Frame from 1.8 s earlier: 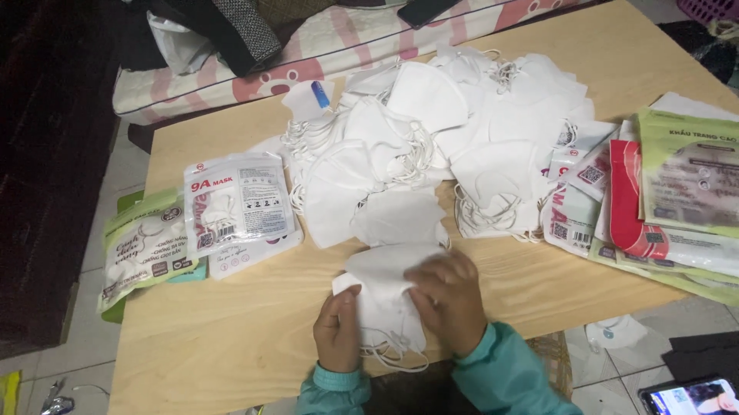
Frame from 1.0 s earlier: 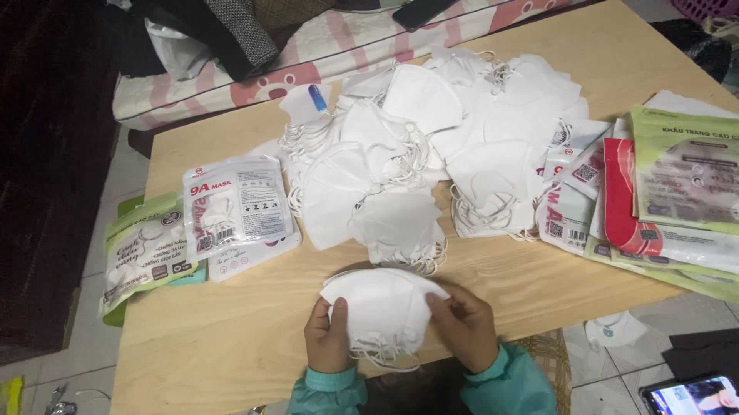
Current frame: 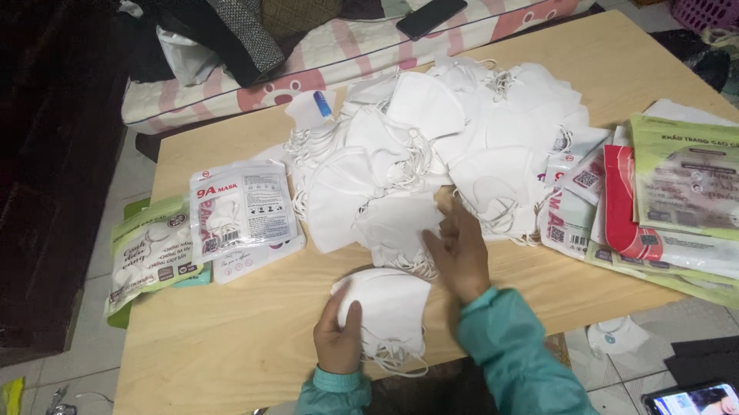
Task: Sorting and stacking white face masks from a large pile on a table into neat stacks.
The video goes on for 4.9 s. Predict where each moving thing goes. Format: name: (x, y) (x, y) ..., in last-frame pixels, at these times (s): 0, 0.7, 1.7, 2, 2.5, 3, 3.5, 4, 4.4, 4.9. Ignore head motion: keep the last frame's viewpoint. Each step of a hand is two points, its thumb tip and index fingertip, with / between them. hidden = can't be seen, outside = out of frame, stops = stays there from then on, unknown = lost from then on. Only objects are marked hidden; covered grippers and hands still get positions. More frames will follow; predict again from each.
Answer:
stack of white face masks: (387, 314) (383, 325) (388, 317) (388, 317) (382, 327) (387, 326) (385, 329) (387, 320) stops
white face mask: (400, 225) (404, 278) hidden hidden hidden hidden hidden hidden hidden hidden
white face mask: hidden hidden (393, 228) (404, 228) (412, 275) (399, 297) (407, 292) (389, 315) (387, 313) hidden
left hand: (358, 309)/(348, 288) (352, 307)/(359, 298) (360, 313)/(351, 289) (361, 312)/(359, 295) (349, 309)/(362, 300) (359, 311)/(365, 302) (361, 311)/(364, 307) (356, 309)/(359, 297) (340, 307)/(352, 296) (357, 314)/(352, 294)
right hand: (427, 238)/(446, 205) (442, 263)/(440, 252) (418, 238)/(428, 208) (441, 228)/(447, 207) (456, 273)/(443, 255) (439, 295)/(432, 283) (447, 293)/(444, 270) (427, 316)/(425, 305) (428, 311)/(421, 306) (423, 255)/(420, 244)

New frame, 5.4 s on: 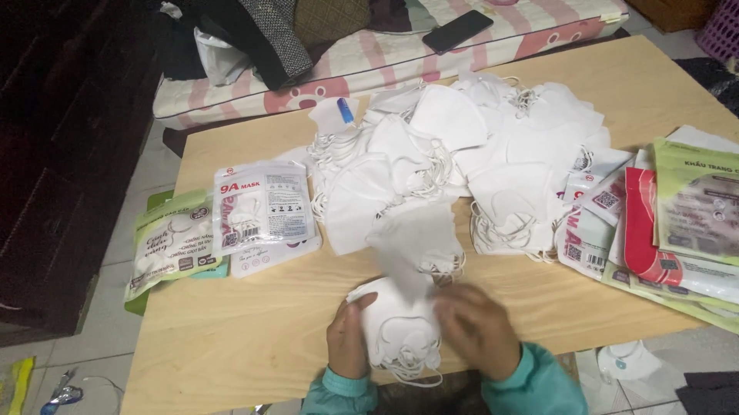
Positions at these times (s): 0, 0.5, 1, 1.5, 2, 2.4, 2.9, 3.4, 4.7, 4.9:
white face mask: hidden (407, 234) (405, 240) (396, 316) hidden hidden hidden hidden hidden hidden
white face mask: hidden hidden hidden hidden (407, 239) (391, 311) hidden hidden hidden hidden
white face mask: hidden hidden hidden hidden hidden hidden (407, 235) (413, 241) (401, 304) (400, 312)
left hand: (352, 310)/(372, 301) (370, 314)/(364, 296) (370, 316)/(357, 288) (368, 315)/(366, 300) (371, 317)/(367, 301) (351, 312)/(353, 284) (372, 318)/(378, 303) (373, 318)/(377, 306) (356, 320)/(371, 302) (370, 316)/(373, 300)
right hand: (437, 314)/(430, 301) (423, 267)/(417, 242) (445, 251)/(440, 238) (418, 289)/(414, 284) (439, 252)/(438, 239) (418, 321)/(409, 309) (424, 266)/(418, 245) (437, 256)/(435, 252) (441, 308)/(439, 303) (437, 293)/(436, 282)

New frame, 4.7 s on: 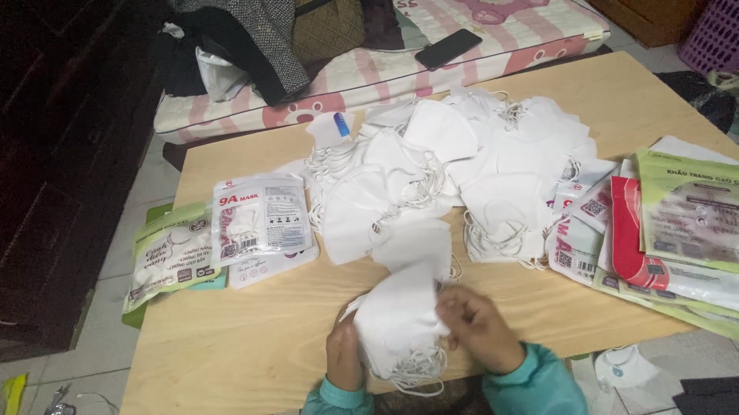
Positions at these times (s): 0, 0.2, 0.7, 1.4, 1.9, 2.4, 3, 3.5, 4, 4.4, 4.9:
stack of white face masks: (398, 338) (398, 331) (401, 329) (397, 335) (402, 329) (403, 329) (402, 336) (397, 335) (421, 256) (420, 245) (420, 245)
second stack of white face masks: hidden hidden hidden hidden hidden hidden hidden hidden hidden (468, 230) (425, 259)
white face mask: hidden hidden (411, 248) (398, 324) hidden hidden hidden hidden hidden hidden hidden
white face mask: hidden hidden hidden hidden (410, 247) (411, 251) (407, 245) (417, 225) hidden hidden hidden
left hand: (357, 326)/(371, 308) (370, 322)/(373, 306) (372, 323)/(367, 298) (365, 332)/(378, 309) (377, 331)/(376, 307) (376, 330)/(381, 317) (376, 336)/(376, 321) (373, 338)/(373, 322) (402, 258)/(390, 251) (421, 250)/(417, 236) (397, 267)/(391, 251)
right hand: (440, 313)/(437, 308) (436, 298)/(434, 287) (442, 272)/(441, 258) (434, 330)/(417, 308) (438, 274)/(432, 254) (458, 274)/(448, 256) (411, 279)/(415, 245) (439, 253)/(431, 228) (502, 232)/(511, 214) (495, 242)/(496, 226) (452, 296)/(447, 285)

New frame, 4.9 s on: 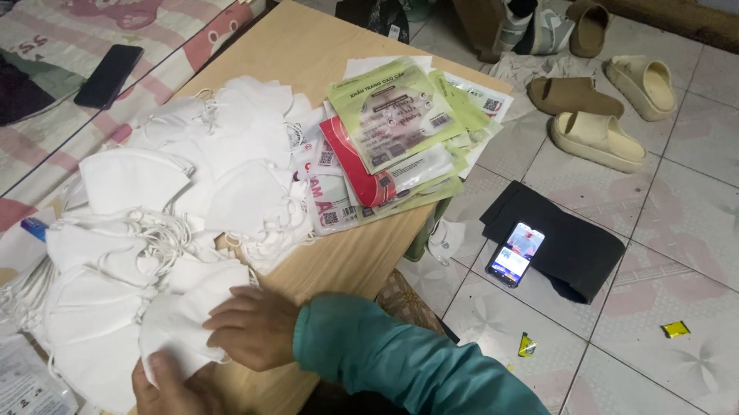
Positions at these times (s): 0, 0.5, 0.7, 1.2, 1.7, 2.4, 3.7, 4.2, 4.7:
second stack of white face masks: (185, 329) (205, 360) (217, 372) (249, 400) (256, 404) (219, 411) (208, 406) (197, 412) outside
white face mask: hidden hidden hidden hidden hidden hidden (149, 324) (161, 412) hidden
left hand: (163, 359)/(151, 343) (186, 389)/(169, 364) (199, 397)/(185, 372) outside/(197, 398) outside/(217, 392) outside/(188, 405) outside/(181, 407) outside/(172, 408) outside/(188, 413)
right hand: (229, 346)/(217, 341) (239, 333)/(236, 286) (244, 347)/(239, 315) (275, 364)/(258, 350) (263, 374)/(254, 369) (233, 320)/(237, 277) (173, 344)/(163, 339) outside (206, 345)/(183, 328)

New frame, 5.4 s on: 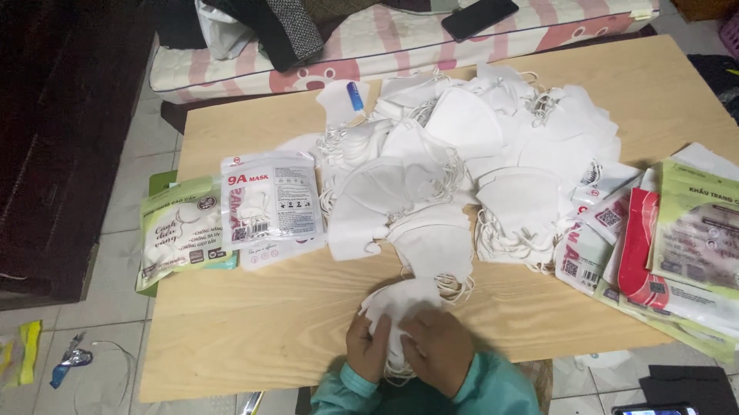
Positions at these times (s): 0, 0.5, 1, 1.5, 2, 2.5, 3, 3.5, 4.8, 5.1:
white face mask: hidden (432, 242) (400, 300) hidden hidden hidden hidden hidden hidden hidden
white face mask: hidden hidden hidden hidden hidden hidden (429, 238) (399, 308) hidden hidden
left hand: (385, 320)/(385, 304) (374, 316)/(370, 300) (367, 313)/(378, 310) (376, 316)/(357, 284) (380, 313)/(383, 302) (377, 314)/(364, 287) (380, 315)/(381, 299) (383, 315)/(379, 297) (379, 315)/(361, 285) (382, 316)/(385, 300)
right hand: (406, 339)/(404, 328) (444, 274)/(438, 254) (428, 317)/(419, 300) (409, 272)/(418, 249) (429, 278)/(424, 259) (414, 280)/(411, 265) (446, 254)/(438, 236) (408, 327)/(409, 326) (423, 267)/(421, 251) (432, 261)/(428, 254)

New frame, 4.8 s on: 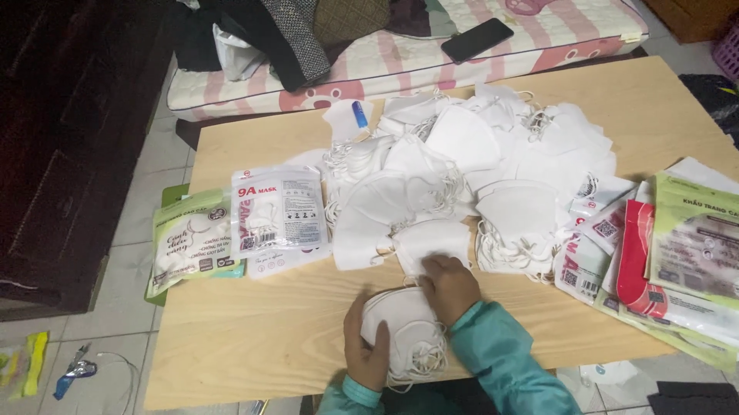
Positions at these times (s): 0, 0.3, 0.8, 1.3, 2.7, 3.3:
white face mask: (431, 247) (429, 249) (405, 319) hidden hidden hidden
white face mask: hidden hidden hidden hidden (430, 253) (411, 323)
left hand: (382, 327)/(364, 297) (384, 328)/(387, 312) (384, 327)/(381, 310) (386, 329)/(391, 318) (393, 332)/(385, 308) (387, 329)/(391, 318)
right hand: (424, 280)/(423, 264) (433, 273)/(429, 266) (406, 357)/(403, 354) (430, 278)/(426, 268) (443, 266)/(442, 259) (416, 350)/(412, 342)

